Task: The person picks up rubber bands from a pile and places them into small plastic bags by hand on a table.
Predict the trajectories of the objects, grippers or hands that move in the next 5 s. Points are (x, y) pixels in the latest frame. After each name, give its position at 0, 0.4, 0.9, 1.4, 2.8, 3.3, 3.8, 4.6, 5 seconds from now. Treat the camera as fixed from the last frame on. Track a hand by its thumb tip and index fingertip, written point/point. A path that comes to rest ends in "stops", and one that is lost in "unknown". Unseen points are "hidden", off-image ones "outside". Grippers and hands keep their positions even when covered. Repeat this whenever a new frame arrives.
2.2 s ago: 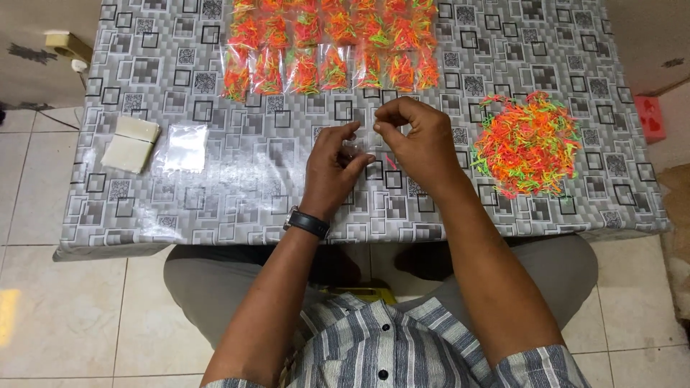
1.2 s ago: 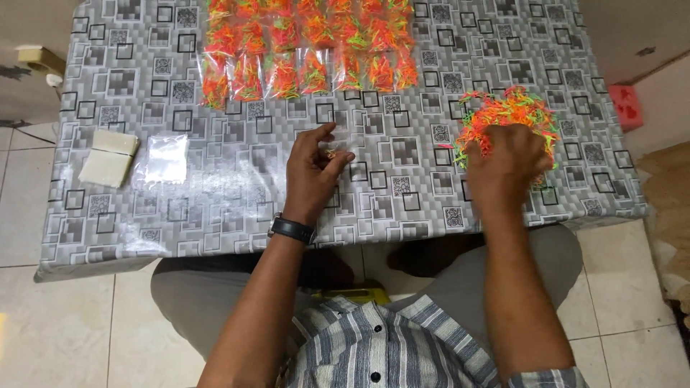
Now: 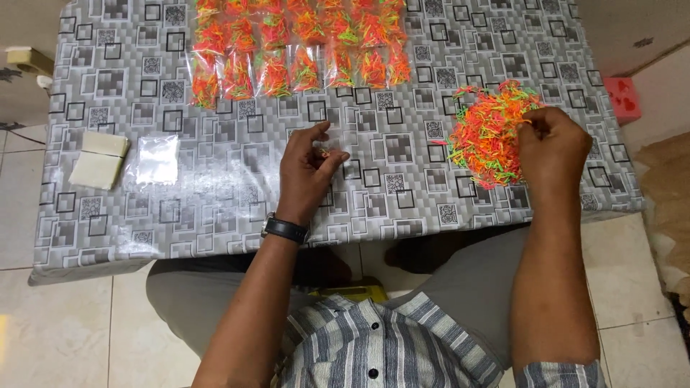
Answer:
small clear plastic bag: (329, 147) (333, 147) (335, 149) (333, 146) (316, 133) (337, 148) (338, 149) (303, 135) (301, 136)
pinch of neon rubber bands: (525, 122) (405, 125) (354, 136) (334, 146) hidden hidden hidden hidden hidden
left hand: (344, 155)/(329, 124) (349, 158)/(330, 125) (349, 159)/(329, 126) (347, 158)/(327, 123) (326, 142)/(306, 118) (348, 161)/(326, 122) (350, 166)/(329, 124) (320, 145)/(281, 111) (321, 147)/(280, 113)
right hand: (521, 126)/(520, 121) (401, 126)/(407, 117) (360, 137)/(353, 128) (360, 128)/(344, 111) (447, 141)/(457, 126) (435, 135)/(438, 125) (354, 127)/(351, 120) (326, 178)/(319, 160) (366, 132)/(382, 111)

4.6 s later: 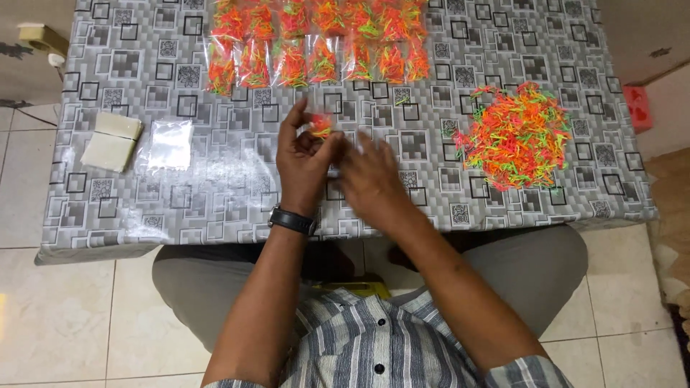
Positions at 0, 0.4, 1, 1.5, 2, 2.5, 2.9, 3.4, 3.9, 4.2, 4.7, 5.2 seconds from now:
small clear plastic bag: (320, 125) (319, 126) (350, 137) (354, 144) (357, 145) (359, 144) (357, 146) (354, 147) (359, 151) (363, 151) (361, 151) (358, 147)
pinch of neon rubber bands: hidden hidden (509, 133) (380, 119) (370, 134) (367, 138) hidden hidden hidden hidden hidden hidden
left hand: (338, 136)/(300, 100) (338, 138)/(299, 102) (364, 155)/(342, 110) (365, 162)/(349, 115) (366, 162)/(348, 116) (367, 166)/(351, 120) (363, 162)/(352, 125) (365, 163)/(360, 140) (363, 160)/(360, 143) (365, 164)/(362, 141) (366, 166)/(363, 139) (361, 159)/(361, 136)
right hand: (341, 170)/(335, 151) (383, 126)/(399, 106) (498, 137)/(502, 130) (385, 117)/(388, 108) (379, 121)/(369, 123) (383, 128)/(369, 118) (373, 129)/(363, 123) (393, 124)/(382, 105) (467, 147)/(462, 139) (439, 139)/(438, 130) (379, 140)/(372, 134) (376, 152)/(376, 131)

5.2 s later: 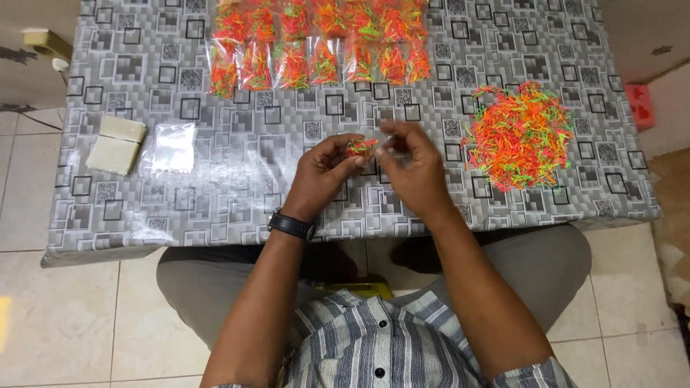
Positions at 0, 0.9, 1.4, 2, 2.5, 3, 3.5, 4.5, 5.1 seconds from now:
small clear plastic bag: (361, 148) (332, 112) (225, 38) outside outside stops
small clear plastic bag: hidden hidden hidden hidden hidden hidden (183, 148) (333, 170) (388, 132)
left hand: (365, 160)/(364, 138) (323, 121)/(319, 112) (235, 51)/(216, 32) (240, 25)/outside (241, 46)/(235, 27) (237, 169)/(228, 149) (191, 170)/(187, 162) (317, 168)/(318, 155) (387, 138)/(388, 126)
right hand: (380, 153)/(379, 132) (377, 155)/(374, 140) (369, 158)/(362, 145) (371, 154)/(365, 146) (372, 153)/(366, 144) (461, 139)/(476, 118) (484, 161)/(483, 148) (387, 186)/(395, 150) (394, 140)/(402, 122)

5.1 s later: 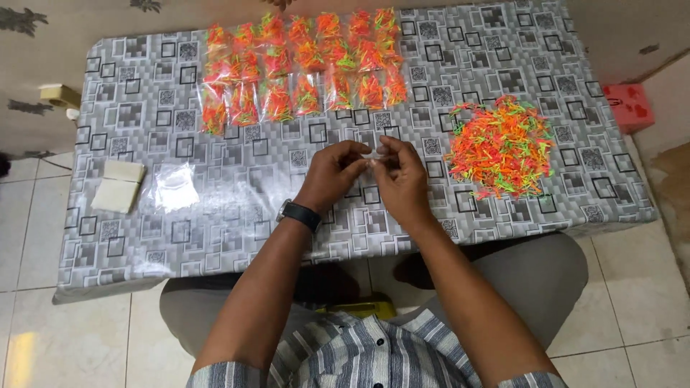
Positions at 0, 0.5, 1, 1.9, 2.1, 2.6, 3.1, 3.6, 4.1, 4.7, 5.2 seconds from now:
small clear plastic bag: (369, 154) (348, 150) (349, 153) (350, 160) (351, 149) (341, 144) (331, 141) stops
left hand: (368, 160)/(369, 148) (344, 146)/(346, 150) (350, 155)/(348, 140) (341, 143)/(362, 141) (348, 152)/(349, 129) (351, 152)/(337, 123) (342, 149)/(327, 121) stops
right hand: (375, 161)/(380, 143) (355, 151)/(349, 146) (360, 155)/(355, 153) (365, 156)/(352, 144) (367, 158)/(355, 151) (388, 152)/(380, 142) (386, 319)/(394, 327) (371, 321)/(369, 327) (422, 230)/(421, 228) (500, 149)/(498, 135) (481, 141)/(491, 131)

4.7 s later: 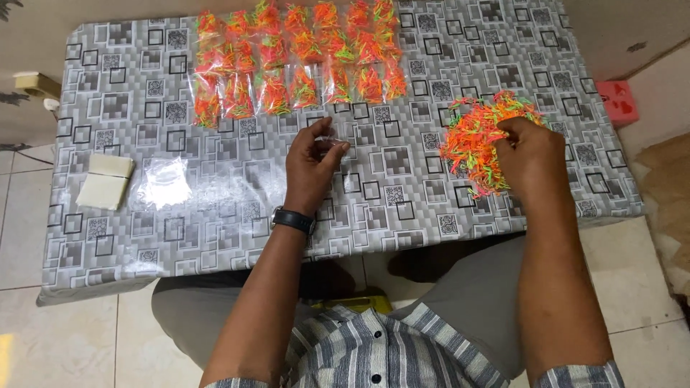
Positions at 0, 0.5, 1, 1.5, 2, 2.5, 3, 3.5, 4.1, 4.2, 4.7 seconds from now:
pinch of neon rubber bands: hidden hidden hidden (499, 133) (378, 117) (356, 128) (344, 148) hidden hidden hidden hidden
right hand: (499, 145)/(497, 130) (481, 137)/(491, 127) (484, 135)/(486, 125) (500, 134)/(499, 130) (381, 116)/(386, 105) (363, 131)/(356, 120) (355, 128)/(345, 117) (422, 165)/(446, 123) (481, 170)/(506, 147) (488, 175)/(511, 160) (507, 155)/(507, 147)

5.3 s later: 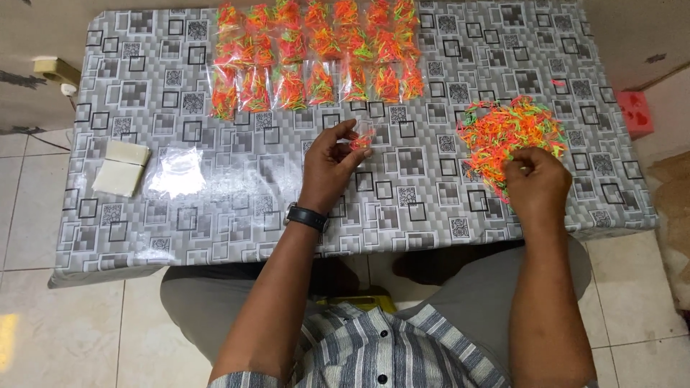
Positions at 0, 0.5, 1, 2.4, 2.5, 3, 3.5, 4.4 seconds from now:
right hand: (511, 163)/(511, 158) (521, 157)/(547, 146) (535, 143)/(537, 127) (512, 118)/(522, 105) (516, 114)/(522, 107) (544, 105)/(537, 99) (550, 103)/(548, 87) (530, 136)/(528, 132)

